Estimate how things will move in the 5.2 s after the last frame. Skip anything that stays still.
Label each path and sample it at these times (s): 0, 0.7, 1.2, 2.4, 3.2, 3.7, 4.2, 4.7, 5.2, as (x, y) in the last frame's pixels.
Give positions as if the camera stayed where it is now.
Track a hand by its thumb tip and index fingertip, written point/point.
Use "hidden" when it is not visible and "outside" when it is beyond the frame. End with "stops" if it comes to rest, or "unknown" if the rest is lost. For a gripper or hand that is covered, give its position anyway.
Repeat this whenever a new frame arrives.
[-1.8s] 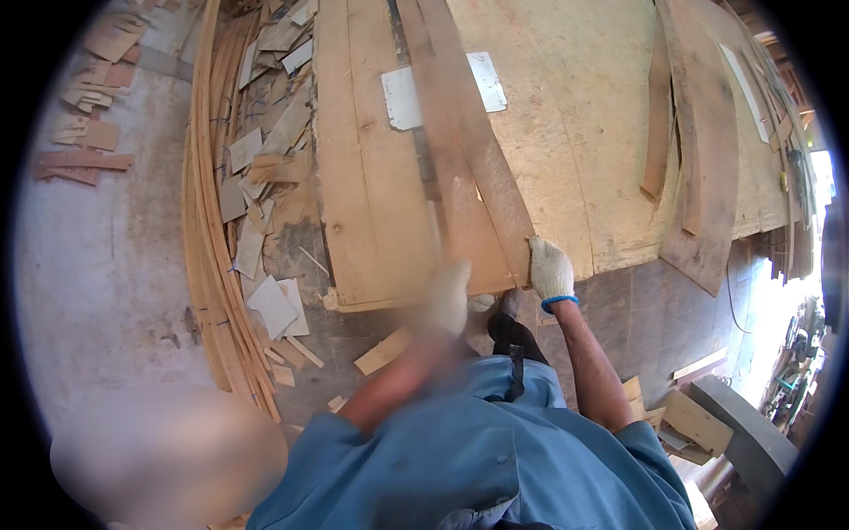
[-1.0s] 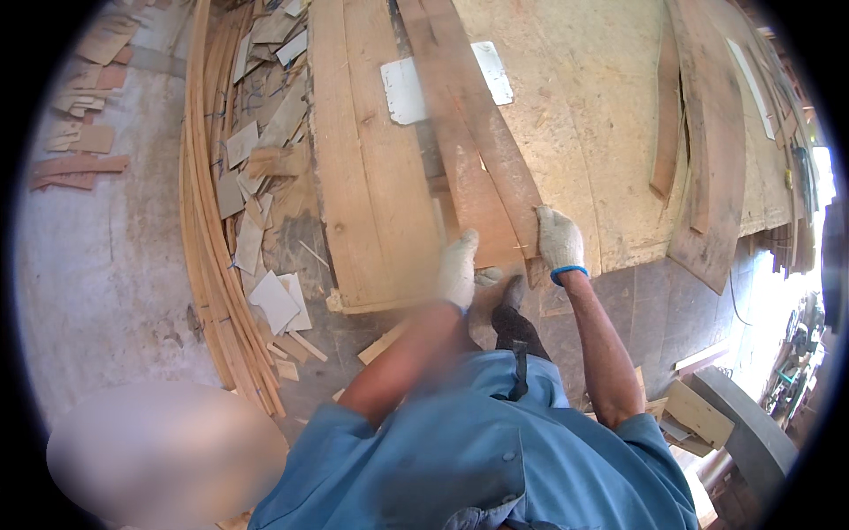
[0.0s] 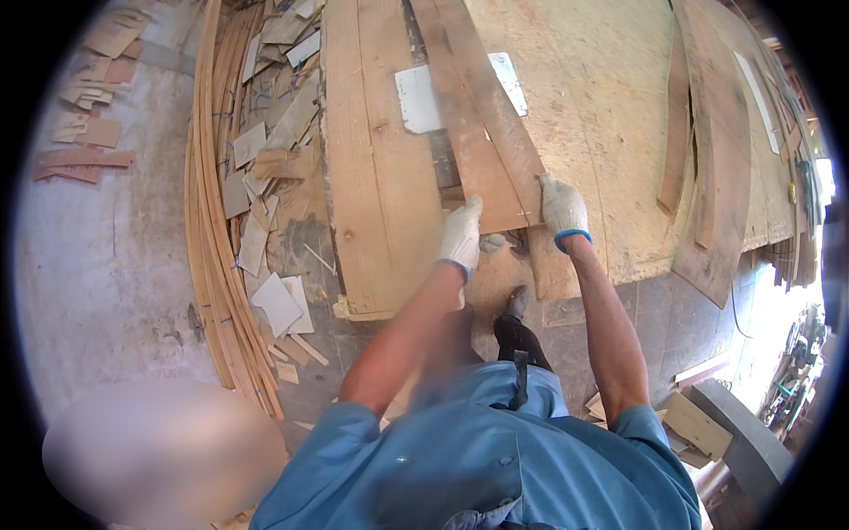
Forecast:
long reddish plywood strip: (492, 101) (488, 81) (486, 55) (655, 151) (706, 118) stops
tapered plywood offcut: (466, 130) (465, 107) (444, 96) hidden hidden hidden hidden hidden hidden
wide reddish plywood sheet: (727, 151) (727, 151) (727, 151) (727, 151) (707, 163) (728, 187) (780, 192) (725, 210) (712, 241)
narrow brown plywood strip: (703, 146) (703, 146) (703, 146) (703, 146) (703, 146) (725, 156) (727, 130) stops
left hand: (477, 198)/(490, 205) (472, 169)/(485, 177) (433, 165)/(454, 171) (475, 264)/(475, 253) (621, 200)/(612, 191) (654, 186)/(642, 181) (708, 246)/(707, 237) (708, 247)/(703, 247) (702, 310)/(694, 298)
right hand: (546, 188)/(542, 181) (539, 159)/(536, 151) (539, 141)/(537, 127) (667, 309)/(652, 308) (715, 288)/(720, 296) (761, 294)/(754, 304) (819, 276)/(817, 293) (731, 344)/(724, 352) (704, 365)/(688, 378)

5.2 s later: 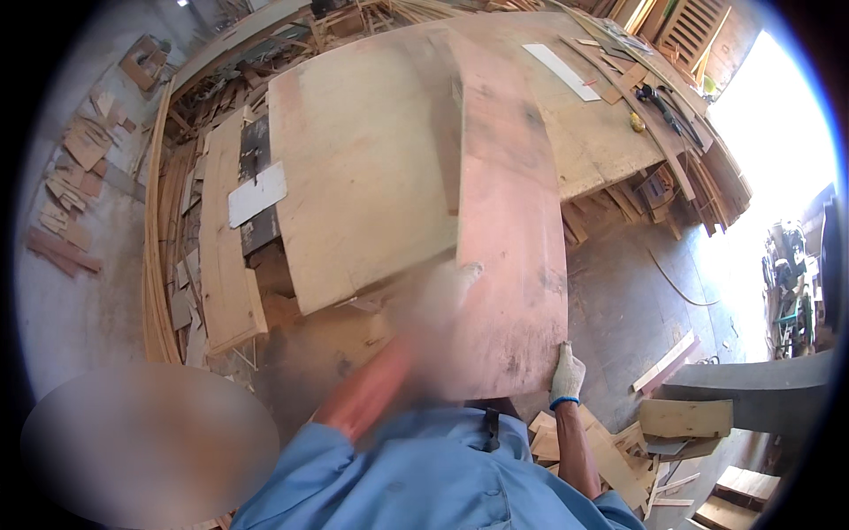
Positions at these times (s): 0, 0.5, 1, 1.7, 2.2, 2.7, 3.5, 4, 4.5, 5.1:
wide reddish plywood sheet: (511, 219) (415, 293) (392, 342) (326, 379) (317, 383) (319, 359) (319, 349) (316, 350) (315, 340) (329, 341)
left hand: (474, 276)/(472, 273) (383, 390)/(391, 378) (347, 454)/(364, 442) (318, 493)/(329, 489) (310, 501)/(320, 494) (309, 476)/(321, 472) (304, 473)/(312, 466) (300, 471)/(309, 468) (299, 460)/(307, 455) (316, 468)/(323, 462)
right hand: (566, 342)/(554, 365) (532, 404)/(530, 409) (496, 450)/(494, 458) (424, 485)/(427, 489) (404, 499)/(406, 507) (404, 477)/(408, 487) (402, 475)/(405, 484) (390, 477)/(393, 486) (388, 464)/(392, 472) (407, 466)/(409, 474)

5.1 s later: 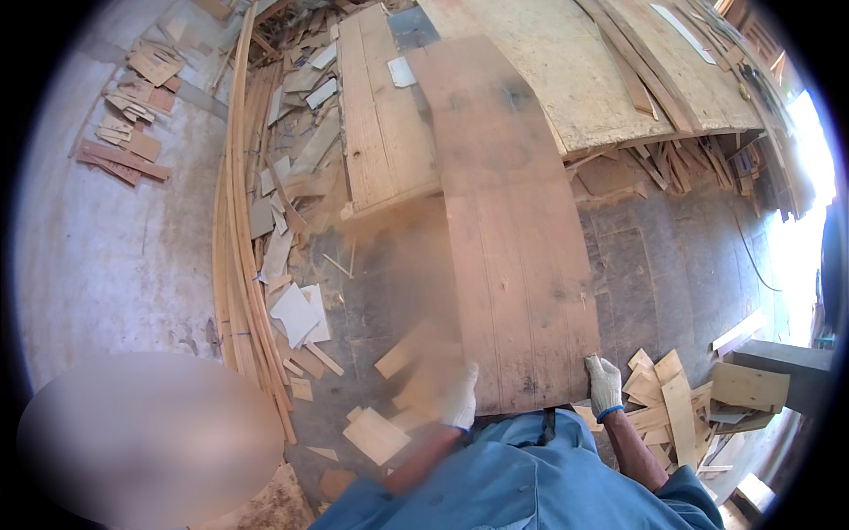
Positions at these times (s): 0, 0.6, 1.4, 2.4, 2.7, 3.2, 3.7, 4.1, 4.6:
wide reddish plywood sheet: (511, 212) (511, 205) (497, 178) (483, 156) (479, 151) (474, 135) (470, 126) (486, 170) (524, 226)
left hand: (472, 366)/(472, 363) (479, 366)/(474, 354) (458, 321)/(464, 321) (451, 282)/(452, 284) (438, 271)/(443, 277) (431, 247)/(438, 252) (428, 224)/(432, 231) (445, 295)/(447, 296) (491, 386)/(492, 382)
right hand: (590, 355)/(584, 368) (593, 347)/(590, 362) (578, 316)/(574, 329) (556, 277)/(552, 293) (556, 266)/(553, 283) (548, 238)/(545, 256) (542, 220)/(541, 243) (561, 289)/(560, 300) (602, 369)/(599, 384)

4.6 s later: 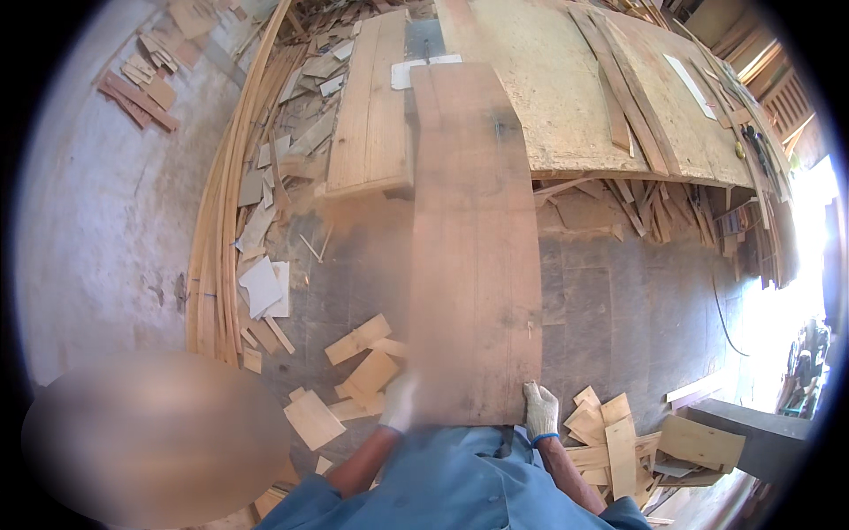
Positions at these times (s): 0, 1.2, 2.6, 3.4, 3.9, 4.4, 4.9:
wide reddish plywood sheet: (475, 232) (467, 215) (459, 203) (451, 182) (456, 207) (449, 187) (449, 171)
left hand: (415, 376)/(419, 375) (400, 338)/(410, 342) (387, 330)/(396, 331) (382, 289)/(391, 292) (377, 335)/(387, 335) (376, 308)/(383, 308) (375, 284)/(387, 291)
right hand: (530, 385)/(524, 400) (521, 358)/(517, 371) (502, 375)/(505, 367) (498, 311)/(500, 324) (494, 368)/(497, 371) (494, 335)/(492, 347) (493, 315)/(492, 330)

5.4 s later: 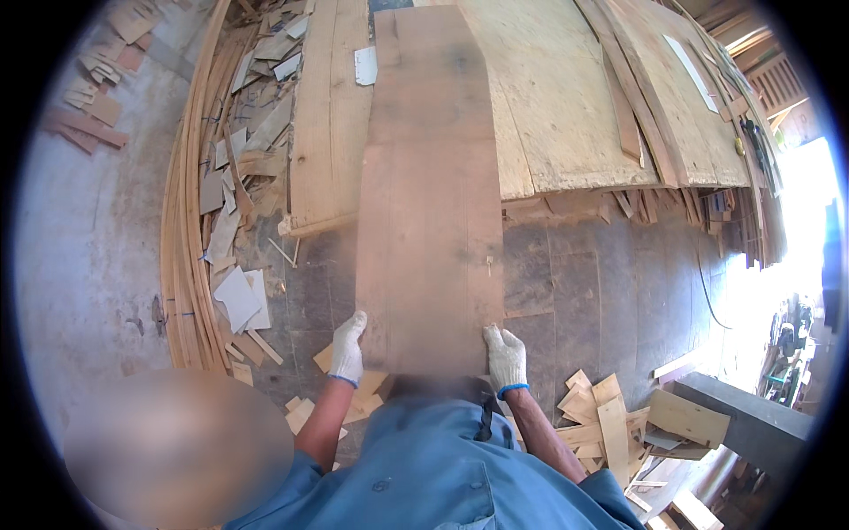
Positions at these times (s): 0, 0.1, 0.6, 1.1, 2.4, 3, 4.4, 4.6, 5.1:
wide reddish plywood sheet: (430, 175) (429, 172) (424, 155) (428, 146) (441, 265) (422, 251) (422, 232) (421, 216) (417, 209)
left hand: (360, 313)/(371, 315) (358, 308)/(370, 309) (358, 278)/(368, 279) (362, 254)/(373, 258) (390, 416)/(401, 412) (365, 398)/(372, 393) (363, 387)/(363, 379) (358, 373)/(362, 365) (356, 369)/(364, 366)
right hand: (484, 332)/(487, 346) (483, 325)/(487, 339) (484, 292)/(484, 306) (486, 265)/(483, 279) (506, 417)/(506, 425) (483, 411)/(484, 416) (486, 395)/(486, 407) (482, 377)/(481, 390) (474, 383)/(475, 387)

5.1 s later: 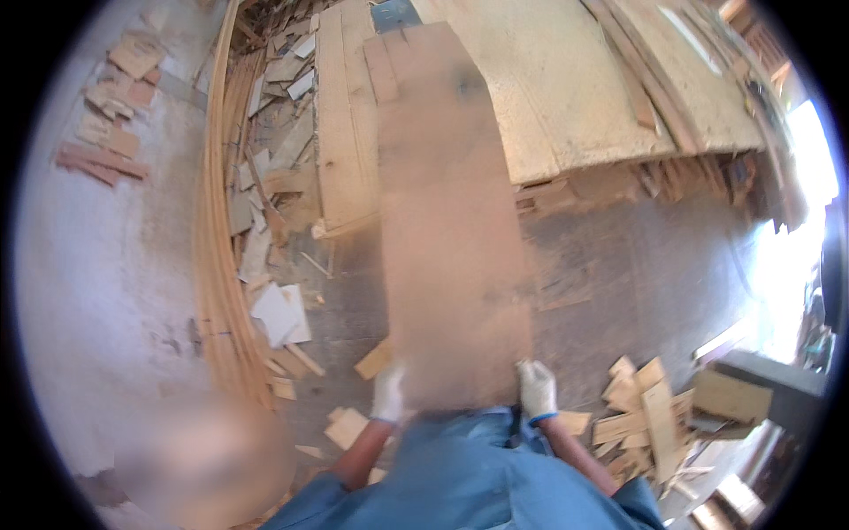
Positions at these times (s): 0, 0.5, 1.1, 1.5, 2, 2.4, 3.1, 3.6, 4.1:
wide reddish plywood sheet: (448, 201) (449, 209) (445, 213) (442, 203) (440, 191) (431, 181) (424, 157) (420, 142) (417, 140)
left hand: (400, 366)/(408, 364) (401, 374)/(408, 372) (397, 374)/(404, 373) (390, 354)/(395, 349) (388, 343)/(395, 340) (377, 324)/(387, 323) (369, 289)/(380, 292) (369, 268)/(378, 271) (365, 250)/(374, 253)
right hand: (520, 371)/(522, 375) (524, 378)/(522, 387) (519, 382)/(517, 391) (514, 360)/(513, 368) (512, 349)/(513, 360) (495, 332)/(499, 342) (487, 295)/(492, 307) (490, 271)/(492, 288) (482, 252)/(485, 263)

